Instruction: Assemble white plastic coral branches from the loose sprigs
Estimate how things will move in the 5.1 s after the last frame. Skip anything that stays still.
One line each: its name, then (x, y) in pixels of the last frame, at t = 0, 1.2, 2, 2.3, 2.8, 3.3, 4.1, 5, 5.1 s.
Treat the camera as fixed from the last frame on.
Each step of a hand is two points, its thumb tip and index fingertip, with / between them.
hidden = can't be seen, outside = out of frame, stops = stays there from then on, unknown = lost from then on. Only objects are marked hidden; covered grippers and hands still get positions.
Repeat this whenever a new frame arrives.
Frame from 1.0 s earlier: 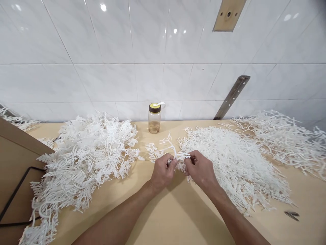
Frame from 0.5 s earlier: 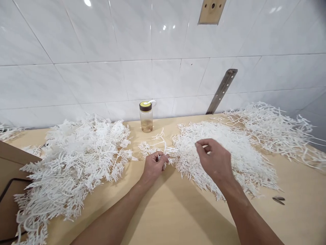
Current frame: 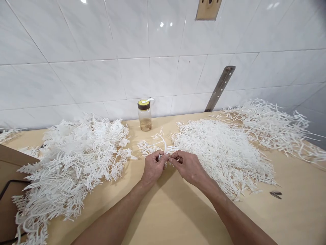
left hand: (168, 154)/(168, 161) (167, 151)/(165, 159) (169, 152)/(167, 156) (172, 154)/(168, 160) (175, 155)/(172, 161) (177, 158)/(173, 160) (172, 155)/(174, 158) (174, 156)/(168, 161) (175, 156)/(169, 162)
right hand: (172, 158)/(170, 162) (204, 140)/(206, 140) (172, 160)/(172, 161) (174, 158)/(175, 160) (202, 142)/(202, 145) (205, 141)/(201, 141) (177, 152)/(179, 157) (176, 158)/(175, 162) (176, 158)/(175, 162)

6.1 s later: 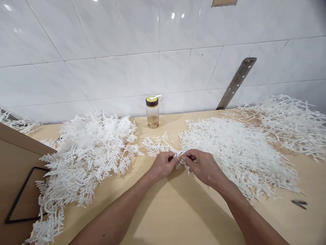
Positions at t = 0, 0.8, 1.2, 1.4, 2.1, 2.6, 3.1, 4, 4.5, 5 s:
left hand: (183, 157)/(174, 165) (185, 155)/(173, 162) (180, 152)/(171, 160) (180, 154)/(171, 163) (179, 151)/(171, 160) (179, 153)/(171, 162) (181, 156)/(172, 164) (179, 149)/(173, 159) (181, 150)/(174, 158) (182, 151)/(175, 157)
right hand: (185, 157)/(182, 161) (185, 155)/(183, 159) (190, 154)/(190, 155) (184, 158)/(184, 159) (182, 155)/(182, 158) (181, 156)/(181, 160) (187, 154)/(187, 158) (188, 152)/(185, 153) (181, 155)/(181, 160) (183, 156)/(181, 160)

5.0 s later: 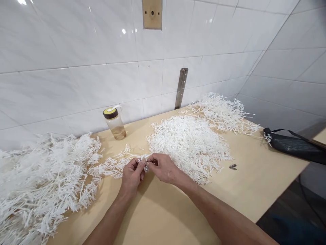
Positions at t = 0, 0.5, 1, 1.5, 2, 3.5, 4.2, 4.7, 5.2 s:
right hand: (149, 163)/(149, 168) (150, 165)/(150, 168) (163, 147)/(162, 149) (163, 145)/(160, 147) (148, 165)/(147, 169) (151, 165)/(152, 171) (149, 165)/(151, 166) stops

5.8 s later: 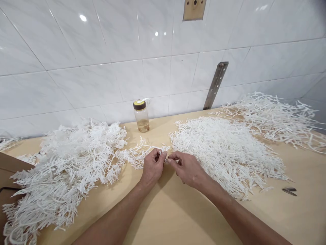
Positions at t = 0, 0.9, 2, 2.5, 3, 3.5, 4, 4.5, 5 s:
left hand: (167, 151)/(164, 159) (167, 155)/(164, 162) (164, 150)/(160, 157) (166, 150)/(161, 156) (164, 150)/(161, 156) (165, 150)/(161, 157) (165, 149)/(160, 156) (159, 147)/(156, 153) (167, 154)/(166, 158)
right hand: (171, 160)/(168, 163) (169, 162)/(172, 168) (174, 157)/(174, 159) (169, 163)/(165, 162) (169, 161)/(166, 157) (169, 159)/(167, 161) (170, 159)/(167, 161) (169, 167)/(169, 169) (207, 136)/(206, 135)

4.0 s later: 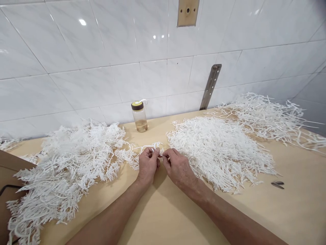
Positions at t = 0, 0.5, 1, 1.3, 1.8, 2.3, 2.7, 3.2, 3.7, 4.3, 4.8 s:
white plastic coral branch: (143, 153) (140, 150) (144, 149) (151, 149) (158, 150) (164, 148) (163, 151) (162, 148) (164, 148) (165, 151) (163, 158)
left hand: (161, 147)/(157, 154) (156, 145)/(153, 151) (163, 152)/(162, 155) (170, 162)/(173, 164) (174, 170)/(178, 170) (164, 166)/(173, 163) (155, 155)/(160, 148) (158, 152)/(163, 150) (163, 154)/(158, 151) (166, 157)/(165, 153) (173, 160)/(170, 155)
right hand: (166, 156)/(163, 158) (165, 164)/(165, 166) (200, 134)/(199, 133) (181, 141)/(179, 140) (174, 145)/(174, 149) (179, 139)/(177, 144) (176, 146)/(175, 148) (173, 145)/(173, 144) (175, 144)/(175, 144) (174, 148)/(172, 147) (172, 150)/(169, 150)

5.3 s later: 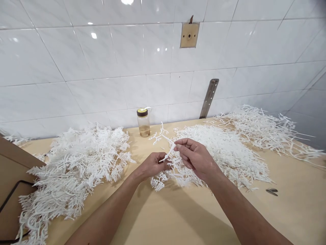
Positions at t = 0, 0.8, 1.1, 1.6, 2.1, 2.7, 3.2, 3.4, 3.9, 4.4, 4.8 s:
white plastic coral branch: (166, 158) (149, 160) (149, 158) (157, 161) (152, 162) (149, 158) (154, 162) (155, 163) (153, 168) stops
left hand: (175, 164)/(169, 165) (160, 158)/(157, 161) (158, 150)/(154, 157) (163, 155)/(162, 159) (159, 151)/(153, 156) (159, 150)/(155, 156) (161, 152)/(157, 154) (164, 154)/(158, 156) (167, 160)/(161, 163) (165, 158)/(161, 162) (167, 157)/(163, 162)
right hand: (177, 145)/(176, 145) (152, 139)/(149, 142) (159, 142)/(158, 140) (166, 155)/(167, 151) (169, 156)/(167, 156) (174, 171)/(169, 159) (186, 159)/(181, 154) (186, 159)/(181, 156) (171, 153)/(168, 156) (167, 159)/(168, 159) (168, 163)/(170, 165)

